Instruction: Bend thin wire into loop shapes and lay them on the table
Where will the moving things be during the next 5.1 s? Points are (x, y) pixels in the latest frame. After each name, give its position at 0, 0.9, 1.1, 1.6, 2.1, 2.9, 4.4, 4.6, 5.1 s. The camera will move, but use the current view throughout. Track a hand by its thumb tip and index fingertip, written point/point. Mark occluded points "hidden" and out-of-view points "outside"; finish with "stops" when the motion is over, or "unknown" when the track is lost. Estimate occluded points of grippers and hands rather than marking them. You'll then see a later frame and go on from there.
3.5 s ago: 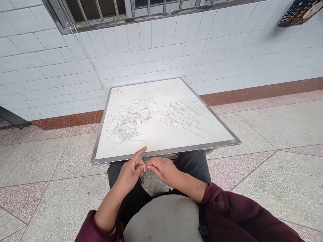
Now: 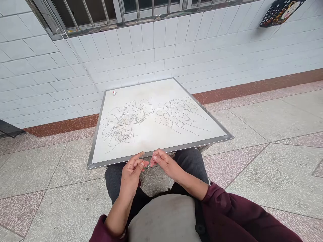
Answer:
thin metal wire: (145, 159) (145, 159) (145, 159) (145, 157) (145, 159) (145, 163) (144, 163) (145, 163) (148, 167)
left hand: (144, 161)/(143, 153) (147, 165)/(142, 155) (143, 163)/(140, 155) (145, 165)/(141, 155) (146, 167)/(143, 157) (145, 167)/(143, 157) (144, 170)/(139, 160) stops
right hand: (155, 156)/(155, 160) (151, 156)/(153, 160) (150, 159)/(151, 162) (153, 157)/(148, 152) (152, 159)/(147, 154) (150, 158)/(147, 159) (152, 161)/(144, 157) (151, 161)/(144, 157) (151, 163)/(145, 161)

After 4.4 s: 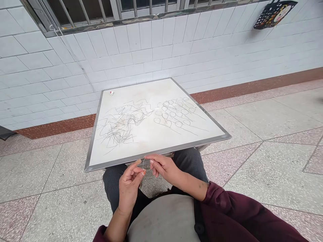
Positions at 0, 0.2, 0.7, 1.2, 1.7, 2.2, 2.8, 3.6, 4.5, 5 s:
thin metal wire: (144, 165) (145, 165) (148, 168) (150, 170) (149, 172) (148, 171) (149, 171) (145, 167) (146, 168) (147, 170)
left hand: (144, 172)/(139, 161) (144, 173)/(139, 161) (144, 174)/(139, 161) (145, 176)/(141, 164) (147, 177)/(143, 162) (147, 178)/(142, 161) (146, 178)/(141, 162) (141, 174)/(134, 161) (142, 174)/(136, 161) (145, 175)/(140, 162)
right hand: (152, 162)/(144, 159) (151, 162)/(144, 158) (151, 164)/(145, 162) (153, 164)/(147, 167) (151, 167)/(147, 167) (150, 166)/(147, 167) (153, 165)/(146, 168) (151, 160)/(146, 160) (150, 162)/(147, 165) (149, 162)/(145, 169)

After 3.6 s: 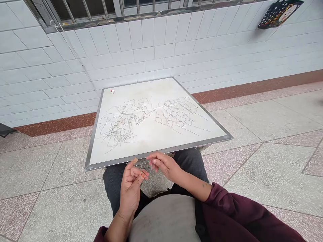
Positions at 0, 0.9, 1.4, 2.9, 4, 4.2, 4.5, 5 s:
thin metal wire: (146, 167) (147, 168) (148, 170) (144, 167) (139, 164) (138, 161) (136, 162) (131, 164)
left hand: (142, 174)/(136, 160) (143, 174)/(137, 161) (147, 175)/(142, 162) (146, 173)/(141, 161) (141, 167)/(133, 157) (139, 165)/(132, 156) (137, 164)/(129, 155) (129, 164)/(120, 155)
right hand: (153, 160)/(147, 160) (152, 162)/(148, 165) (150, 162)/(147, 169) (148, 165)/(145, 165) (144, 171)/(143, 172) (144, 168)/(144, 169) (145, 168)/(146, 172) (150, 163)/(148, 161)

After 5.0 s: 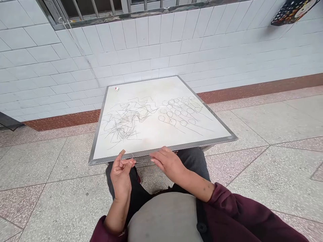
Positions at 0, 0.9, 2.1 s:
thin metal wire: (133, 159) (140, 161) (147, 157)
left hand: (132, 159)/(123, 151) (138, 162)/(129, 152) (144, 162)/(139, 153)
right hand: (152, 160)/(150, 158) (146, 166)/(147, 169) (158, 159)/(155, 158)

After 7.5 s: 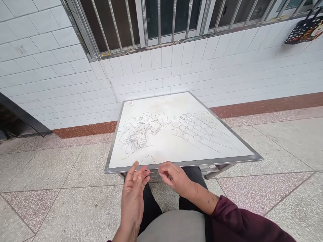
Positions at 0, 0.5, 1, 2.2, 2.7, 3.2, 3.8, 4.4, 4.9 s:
thin metal wire: (148, 161) (154, 171) (155, 176) (156, 185) (151, 184) (153, 184) (153, 179) (153, 175) (155, 179)
left hand: (139, 174)/(136, 163) (145, 179)/(141, 167) (148, 179)/(151, 170) (146, 179)/(150, 171) (146, 180)/(138, 166) (151, 183)/(136, 165) (154, 188)/(156, 177) (150, 189)/(160, 175) (153, 189)/(158, 170)
right hand: (163, 173)/(161, 175) (159, 183)/(159, 185) (158, 166)/(151, 170) (158, 173)/(156, 175) (160, 168)/(157, 172) (156, 170)/(154, 176) (150, 187)/(155, 189) (154, 191)/(155, 196) (159, 183)/(157, 187)

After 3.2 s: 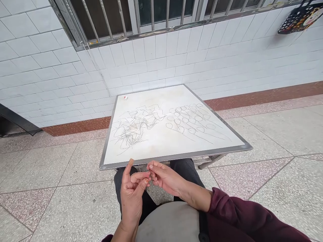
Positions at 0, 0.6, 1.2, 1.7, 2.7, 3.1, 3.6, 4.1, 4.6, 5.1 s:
thin metal wire: (148, 178) (148, 174) (148, 170) (150, 173) (153, 180) (153, 181) (154, 182) (152, 179) (150, 176) (152, 174)
left hand: (146, 178)/(131, 161) (149, 182)/(151, 171) (146, 183)/(155, 170) (149, 183)/(153, 164) (154, 190)/(155, 167) (153, 187)/(152, 166) (153, 189)/(154, 166) (152, 183)/(150, 165) (148, 179)/(151, 164) (150, 178)/(157, 166)
right hand: (151, 165)/(150, 170) (146, 181)/(151, 183) (149, 185)/(150, 190) (154, 176)/(152, 181) (151, 174)/(151, 175) (151, 177)/(151, 175) (151, 179)/(152, 178) (151, 180)/(152, 180) (155, 178)/(154, 182) (158, 174)/(155, 179)

